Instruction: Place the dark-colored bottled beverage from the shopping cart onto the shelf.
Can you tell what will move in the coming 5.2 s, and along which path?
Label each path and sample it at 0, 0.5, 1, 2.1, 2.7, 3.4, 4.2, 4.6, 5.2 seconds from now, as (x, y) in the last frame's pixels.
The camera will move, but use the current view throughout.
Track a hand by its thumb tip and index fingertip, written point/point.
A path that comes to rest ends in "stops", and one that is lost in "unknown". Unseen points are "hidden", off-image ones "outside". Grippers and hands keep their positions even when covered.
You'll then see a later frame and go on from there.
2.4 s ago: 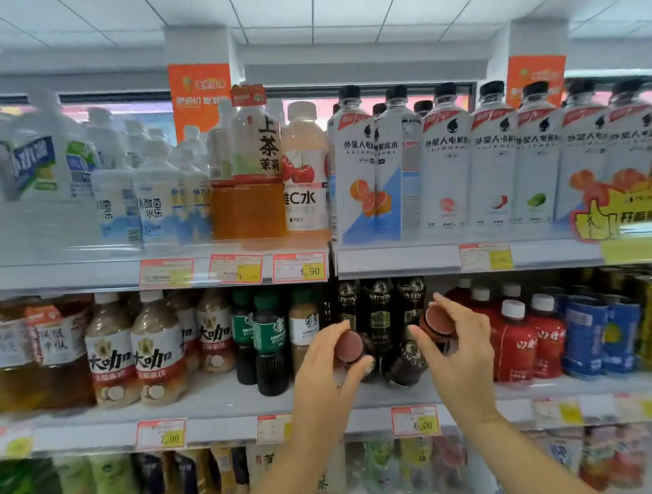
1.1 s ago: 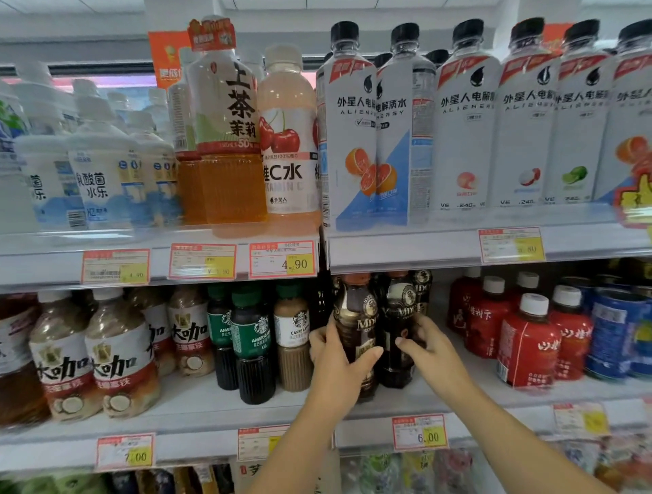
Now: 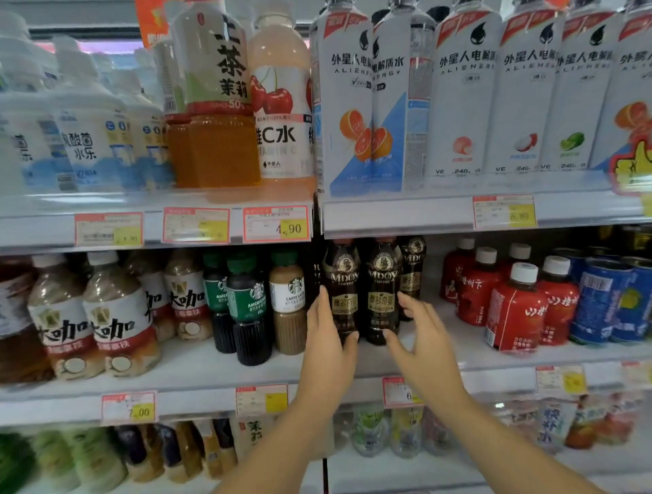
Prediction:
dark MDOY coffee bottle: hidden hidden outside outside outside (505, 392) (442, 301) (427, 297) (418, 293)
dark MDOY coffee bottle: hidden hidden outside outside outside (368, 480) (359, 407) (364, 404) (369, 397)
left hand: (354, 327)/(323, 279) outside outside outside outside (365, 370)/(341, 329) (354, 341)/(336, 308) (365, 340)/(345, 301) (368, 341)/(350, 301)
right hand: (384, 328)/(393, 290) outside outside outside outside (548, 325)/(577, 304) (411, 294)/(451, 262) (406, 314)/(435, 282) (408, 323)/(419, 291)

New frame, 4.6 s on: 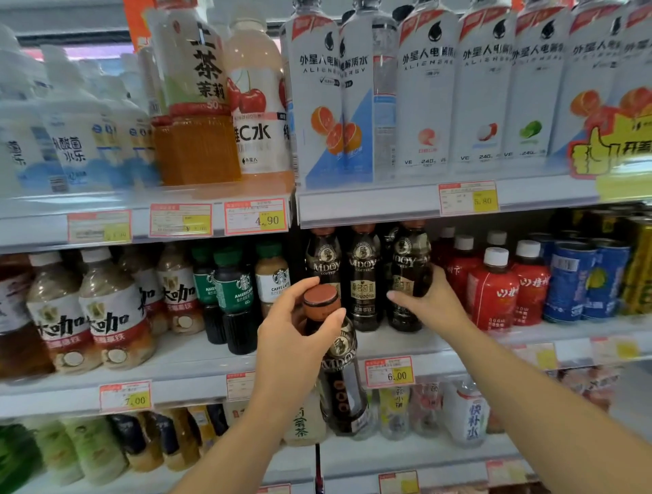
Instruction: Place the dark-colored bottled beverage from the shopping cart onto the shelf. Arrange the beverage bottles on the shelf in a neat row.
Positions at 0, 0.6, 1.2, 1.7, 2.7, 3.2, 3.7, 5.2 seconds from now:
dark MDOY coffee bottle: (324, 263) (324, 263) (324, 263) (324, 263) (327, 279) (327, 279) (319, 276) (319, 276)
dark MDOY coffee bottle: (337, 364) (341, 358) (463, 294) (460, 279) (444, 274) (442, 269) (436, 273) (429, 273)
left hand: (344, 312)/(324, 278) (346, 313)/(329, 277) (474, 291)/(453, 222) (355, 358)/(360, 327) (352, 344)/(350, 311) (362, 344)/(351, 303) (358, 336)/(346, 294) (207, 326)/(203, 298)
right hand: (390, 294)/(418, 264) (393, 303)/(403, 273) (435, 334)/(451, 293) (436, 307)/(459, 276) (421, 305)/(472, 265) (432, 301)/(467, 258) (425, 304)/(449, 258) (247, 304)/(263, 280)

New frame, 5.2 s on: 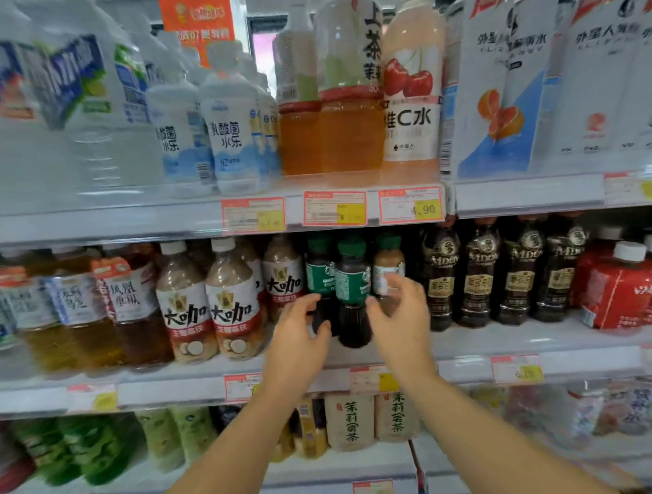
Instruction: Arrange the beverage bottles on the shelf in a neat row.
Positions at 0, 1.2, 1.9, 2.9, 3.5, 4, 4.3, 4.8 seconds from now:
Starbucks caffe latte bottle: (388, 270) (463, 288) (401, 280) (288, 294) (279, 297) stops
Starbucks americano bottle: (354, 292) (366, 294) (328, 291) (367, 293) (367, 289) (455, 284) (488, 283) (482, 280)
Starbucks americano bottle: hidden (347, 266) (347, 266) (347, 266) (347, 266) (361, 270) (377, 266) (395, 268)
left hand: (327, 318)/(318, 290) (383, 314)/(351, 283) (348, 318)/(317, 283) (270, 339)/(275, 302) (329, 325)/(337, 291) (377, 305)/(348, 270) (387, 297)/(353, 265) (403, 289)/(372, 269)
right hand: (368, 297)/(382, 272) (446, 307)/(474, 272) (382, 308)/(415, 266) (277, 319)/(297, 280) (352, 303)/(385, 271) (433, 305)/(459, 277) (465, 299)/(499, 272) (461, 294)/(489, 269)

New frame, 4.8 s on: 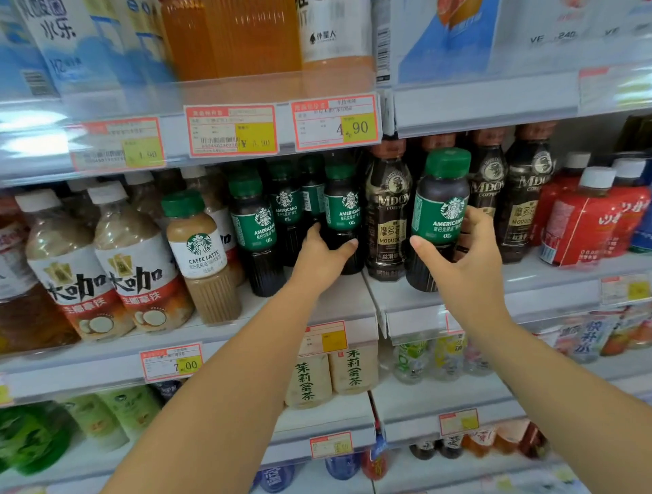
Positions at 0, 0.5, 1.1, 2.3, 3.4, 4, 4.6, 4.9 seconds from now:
Starbucks americano bottle: (437, 220) (436, 220) (421, 224) (319, 215) (313, 201) (293, 202) stops
Starbucks americano bottle: (257, 233) (257, 233) (257, 233) (249, 227) (242, 225) (275, 229) (289, 214) (289, 214)
Starbucks americano bottle: (344, 215) (325, 202) (324, 200) hidden hidden hidden hidden hidden
left hand: (354, 238)/(321, 218) (337, 228)/(317, 219) (321, 260)/(339, 217) (283, 281)/(286, 240) (283, 267)/(285, 232) (309, 276)/(322, 244) (297, 243)/(301, 216) (275, 214)/(278, 172)
right hand: (413, 237)/(445, 206) (412, 242)/(446, 209) (401, 245)/(430, 207) (309, 229)/(349, 205) (318, 252)/(311, 226) (307, 276)/(306, 249) (340, 254)/(357, 221) (335, 263)/(326, 252)

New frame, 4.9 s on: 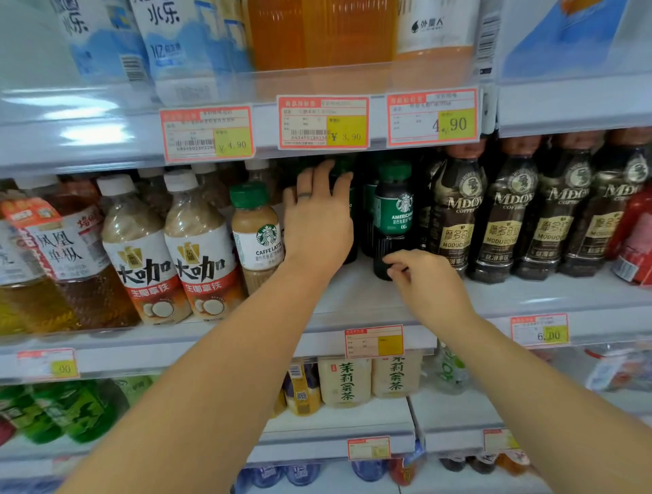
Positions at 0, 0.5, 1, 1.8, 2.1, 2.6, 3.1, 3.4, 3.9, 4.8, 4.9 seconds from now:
Starbucks americano bottle: (347, 209) (349, 227) (368, 220) (405, 240) (406, 240) (407, 241) (406, 240) (406, 240) (407, 240) (404, 232) (403, 232)
Starbucks americano bottle: (305, 215) (305, 215) (305, 215) (317, 209) (335, 210) (338, 207) (341, 202) (343, 200) stops
left hand: (334, 211)/(340, 168) (352, 191)/(330, 148) (373, 206)/(364, 184) (349, 233)/(299, 215) (343, 210)/(301, 211) (353, 228)/(334, 202) (348, 246)/(346, 225) (352, 256)/(351, 230) (358, 245)/(357, 222) (379, 265)/(377, 228) (339, 264)/(341, 229)
right hand: (391, 265)/(382, 254) (390, 271)/(381, 249) (390, 270)/(385, 243) (387, 259)/(403, 228) (390, 260)/(404, 230) (390, 263)/(401, 232) (388, 264)/(402, 231) (388, 263)/(401, 230) (389, 261)/(404, 226) (417, 251)/(426, 215) (413, 254)/(410, 235)

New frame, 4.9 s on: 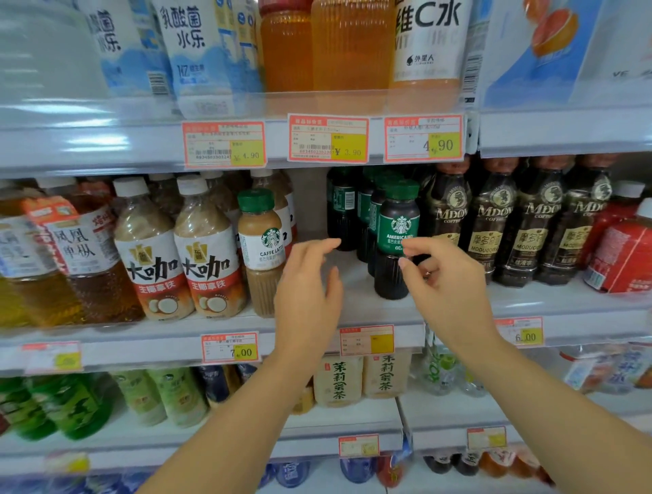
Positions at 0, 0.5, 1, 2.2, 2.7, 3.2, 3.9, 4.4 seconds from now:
Starbucks caffe latte bottle: (263, 252) (270, 242) (344, 242) (333, 245) (335, 246) (339, 256) (342, 254) (347, 253)
Starbucks americano bottle: (396, 239) (396, 239) (393, 240) (374, 245) (376, 245) (383, 254) (386, 254) (391, 251)
left hand: (334, 266)/(338, 233) (292, 260)/(237, 219) (358, 257)/(331, 215) (343, 280)/(329, 232) (349, 283)/(343, 241) (350, 299)/(355, 254) (360, 283)/(362, 248) (355, 291)/(341, 244)
right hand: (403, 258)/(400, 240) (343, 313)/(332, 300) (391, 279)/(409, 242) (354, 277)/(363, 240) (357, 287)/(357, 243) (368, 300)/(367, 249) (377, 284)/(380, 226) (379, 285)/(398, 227)

